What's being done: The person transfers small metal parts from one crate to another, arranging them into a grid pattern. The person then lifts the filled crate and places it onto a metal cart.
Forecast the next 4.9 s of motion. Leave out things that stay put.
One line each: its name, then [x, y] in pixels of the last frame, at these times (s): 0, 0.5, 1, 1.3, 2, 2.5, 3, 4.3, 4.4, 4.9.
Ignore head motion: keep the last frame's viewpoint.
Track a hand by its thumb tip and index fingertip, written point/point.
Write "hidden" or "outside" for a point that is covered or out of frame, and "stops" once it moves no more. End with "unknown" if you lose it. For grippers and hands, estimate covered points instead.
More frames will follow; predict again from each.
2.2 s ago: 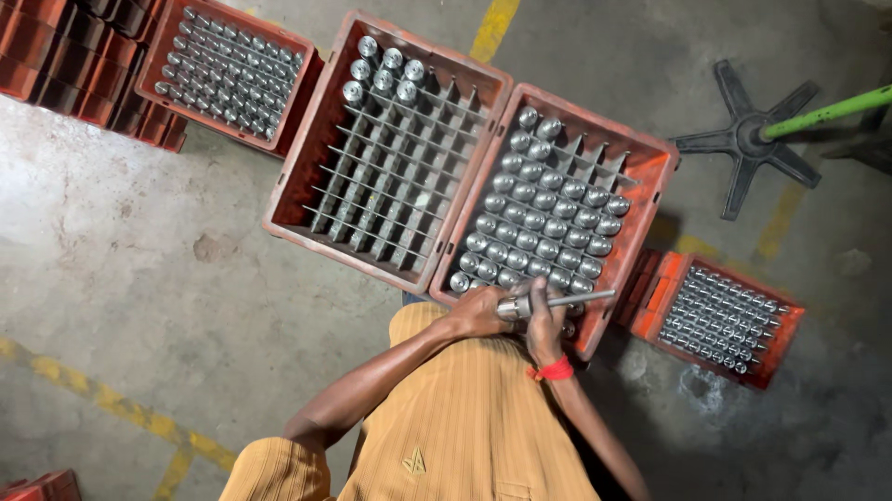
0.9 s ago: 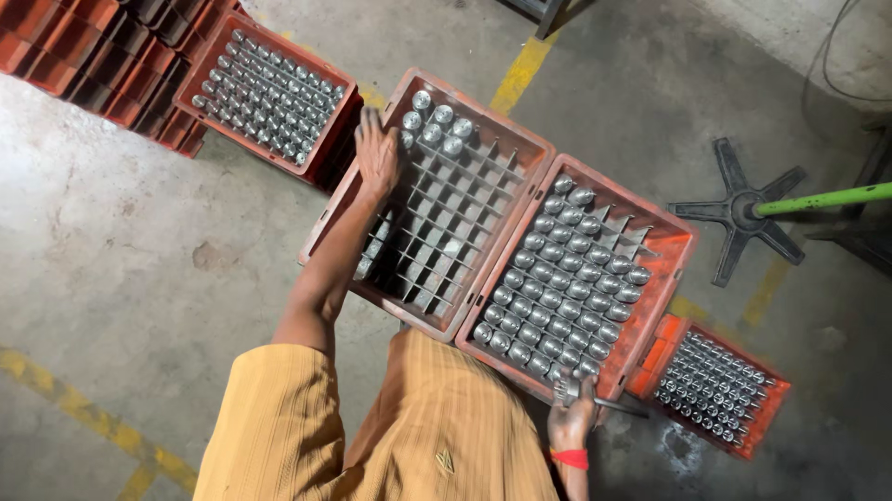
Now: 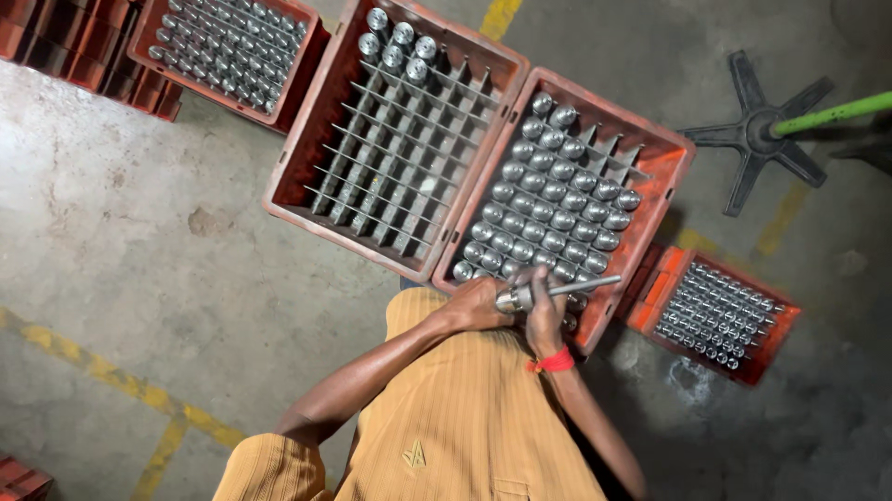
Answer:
metal gauge with rod handle: [549, 291] [625, 322] [598, 343] [596, 347] [569, 281] [563, 287] [605, 320] [578, 287] [575, 277] [592, 301]
small shiny metal cylinder: [507, 301] [546, 185] [595, 125] stops
small shiny metal cylinder: [415, 68] [415, 68] [415, 68] [415, 68] [503, 261] [523, 295] [593, 152] [605, 158] stops
small shiny metal cylinder: [425, 47] [425, 47] [425, 47] [425, 47] [425, 47] [425, 47] [425, 47] [503, 239] [517, 279] [531, 282]
left hand: [510, 322]/[508, 304] [546, 201]/[540, 164] [511, 134]/[516, 113] [444, 79]/[429, 52] [503, 264]/[506, 242] [526, 319]/[528, 286] [571, 167]/[613, 140] [510, 251]/[510, 234] [517, 292]/[520, 271] [531, 299]/[532, 272]
right hand: [544, 266]/[525, 281] [635, 300]/[620, 297] [609, 323]/[594, 319] [604, 324]/[588, 322] [566, 260]/[559, 263] [564, 266]/[552, 271] [614, 296]/[600, 294] [573, 271]/[570, 267] [571, 258]/[561, 261] [598, 281]/[588, 282]

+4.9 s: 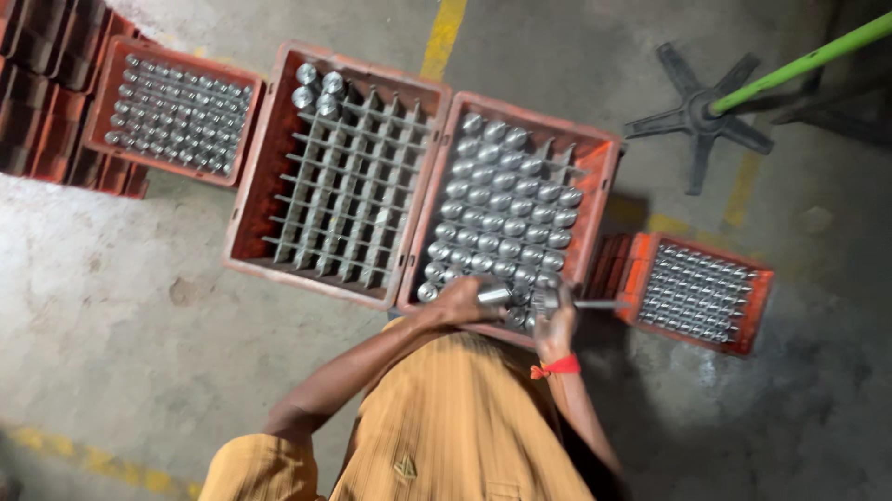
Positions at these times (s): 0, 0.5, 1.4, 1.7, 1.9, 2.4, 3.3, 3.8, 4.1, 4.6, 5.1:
metal gauge with rod handle: [566, 302] [584, 326] [567, 345] [536, 299] [521, 285] [557, 298] [577, 348] [572, 346] [538, 299] [517, 301] [608, 319]
small shiny metal cylinder: [495, 295] [531, 145] stops
small shiny metal cylinder: [326, 106] [326, 106] [315, 115] [414, 228] [463, 299] [490, 301] [553, 174] stops
small shiny metal cylinder: [302, 96] [302, 96] [302, 96] [302, 96] [302, 96] [302, 96] [300, 98] [295, 104] [388, 225] [478, 319] [522, 177]
left hand: [504, 311]/[502, 284] [520, 167]/[532, 139] [350, 138]/[323, 113] [448, 242]/[436, 237] [468, 314]/[466, 295] [497, 323]/[494, 295] [356, 128]/[338, 99] [333, 119]/[306, 101] [436, 232]/[430, 228] [492, 340]/[488, 326] [533, 191]/[520, 153]
right hand: [568, 282]/[559, 285] [591, 304]/[579, 306] [568, 320]/[566, 317] [526, 278]/[520, 277] [513, 267]/[504, 272] [557, 278]/[549, 278] [590, 324]/[577, 323] [579, 320]/[570, 315] [533, 277]/[527, 276] [504, 280]/[493, 298] [623, 298]/[608, 298]

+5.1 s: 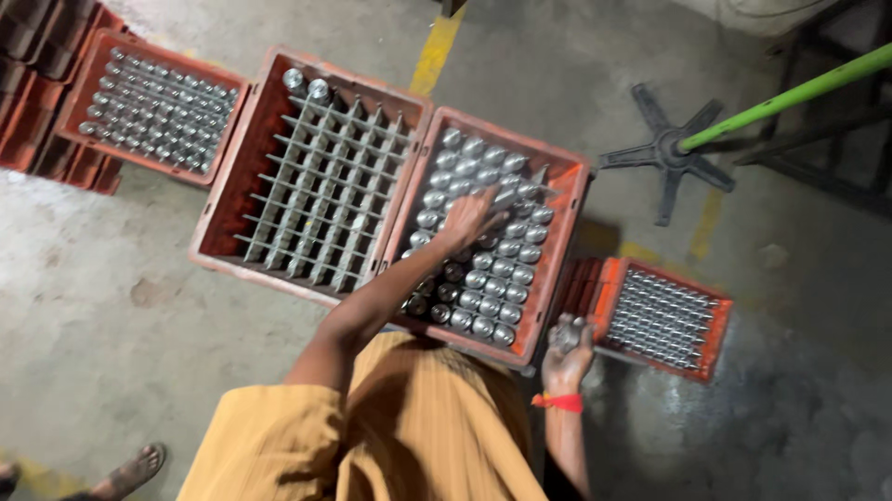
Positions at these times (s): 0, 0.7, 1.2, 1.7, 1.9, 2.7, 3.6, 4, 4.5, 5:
metal gauge with rod handle: [580, 341] [560, 373] [552, 386] [515, 302] [503, 302] [538, 326] [581, 385] [549, 389] [515, 305] [499, 314]
small shiny metal cylinder: [502, 196] [545, 174] stops
small shiny metal cylinder: [318, 89] [318, 95] [328, 99] [444, 294] [452, 310] [494, 326] [562, 199] stops
small shiny metal cylinder: [293, 79] [293, 79] [293, 79] [293, 79] [293, 79] [293, 79] [299, 87] [304, 89] [422, 274] [460, 324]
left hand: [512, 212]/[501, 176] [359, 124]/[335, 91] [364, 126]/[344, 98] [456, 307]/[453, 283] [462, 323]/[461, 299] [491, 348]/[489, 319] [335, 128]/[321, 86] [331, 107]/[308, 65] [449, 291]/[442, 266] [470, 348]/[467, 316]
right hand: [594, 322]/[580, 321] [570, 346]/[557, 346] [563, 357]/[546, 356] [511, 283]/[504, 286] [497, 279]/[491, 284] [542, 305]/[532, 307] [600, 367]/[581, 364] [558, 368]/[541, 368] [508, 287]/[503, 288] [488, 295]/[474, 307]

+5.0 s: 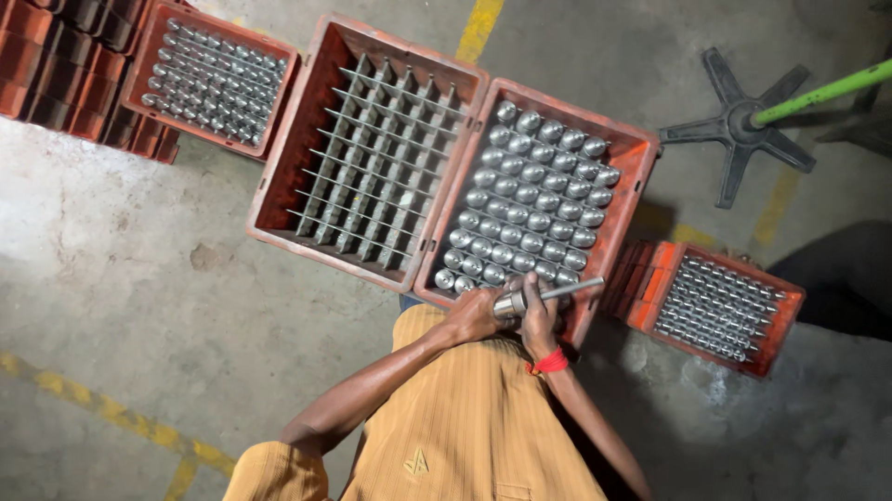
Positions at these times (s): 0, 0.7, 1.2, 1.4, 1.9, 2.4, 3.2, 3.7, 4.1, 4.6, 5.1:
metal gauge with rod handle: [544, 295] [626, 360] [596, 335] [559, 292] [522, 349] [490, 296] [636, 310] [600, 331] [571, 357] [593, 356] [660, 399]
red crate filled with metal parts: [538, 209] [538, 209] [538, 209] [538, 209] [538, 209] [551, 221] [549, 288] [535, 299] [523, 307] [517, 361] [603, 389]
small shiny metal cylinder: [507, 306] [628, 149] [656, 154] [656, 154] [656, 154] hidden hidden hidden hidden hidden hidden
left hand: [512, 328]/[510, 295] [590, 177]/[615, 138] [508, 231]/[503, 212] [560, 294]/[565, 276] [476, 306]/[477, 286] [470, 260]/[485, 243] [460, 205]/[432, 199] [450, 214]/[440, 208] [426, 229]/[403, 218] [394, 348]/[393, 353] [495, 382]/[470, 366]
right hand: [533, 275]/[518, 287] [642, 335]/[629, 332] [595, 305]/[577, 311] [494, 299]/[505, 302] [534, 324]/[524, 317] [507, 256]/[492, 256] [600, 307]/[601, 309] [576, 330]/[579, 328] [545, 353]/[549, 340] [576, 362]/[582, 352] [629, 385]/[633, 391]

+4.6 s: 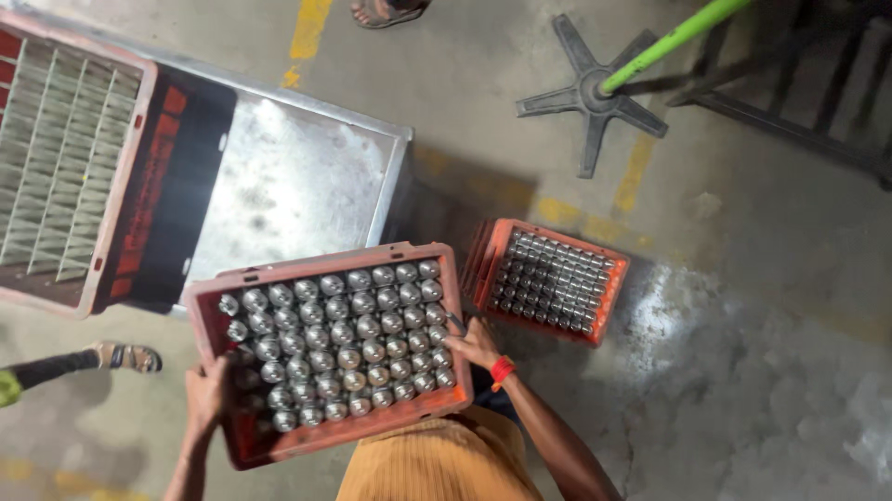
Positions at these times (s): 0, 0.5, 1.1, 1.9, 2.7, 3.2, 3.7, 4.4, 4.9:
metal gauge with rod handle: [459, 328] [531, 362] [607, 330] [597, 327] hidden hidden hidden [559, 345] [559, 333]
red crate filled with metal parts: [332, 352] [451, 360] [552, 298] [546, 303] [558, 280] [550, 275] [554, 284] [560, 293] [560, 293]
left hand: [231, 347]/[236, 351] [355, 367]/[332, 353] [485, 272]/[460, 260] [479, 261]/[457, 252] [482, 281]/[456, 260] [472, 302]/[442, 285] [479, 306]/[444, 284] [440, 321]/[425, 321] [401, 361]/[394, 358]
right hand: [438, 338]/[450, 326] [500, 352]/[508, 357] [585, 315]/[595, 318] [586, 308]/[584, 323] unknown

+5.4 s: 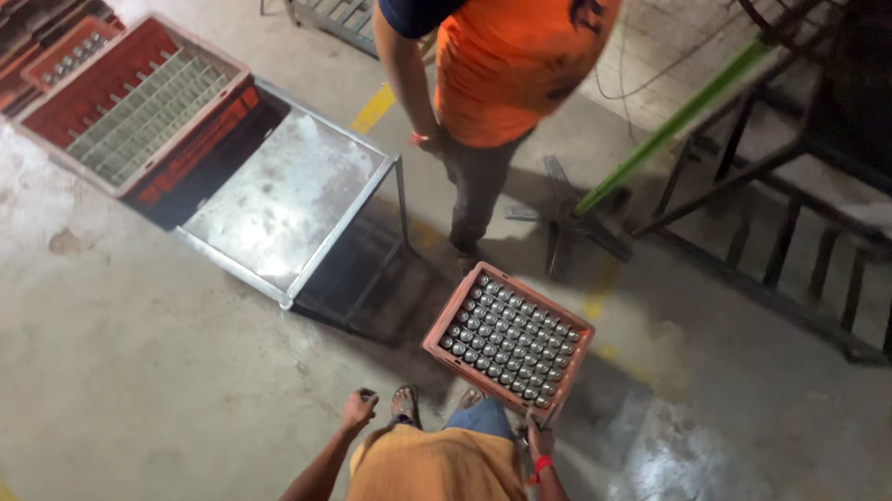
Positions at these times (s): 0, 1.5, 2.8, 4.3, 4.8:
metal gauge with rod handle: [531, 429] [521, 439] [257, 200] [338, 300] hidden
red crate with grid dividers: [137, 109] [137, 109] [137, 109] [274, 189] [231, 176]
left hand: [385, 385]/[381, 384] [320, 428]/[315, 425] [98, 372]/[101, 372] [102, 229]/[137, 238] outside/[6, 218]
right hand: [524, 392]/[521, 410] [506, 422]/[511, 439] [229, 163]/[251, 187] [345, 267]/[339, 276] [26, 232]/[33, 234]

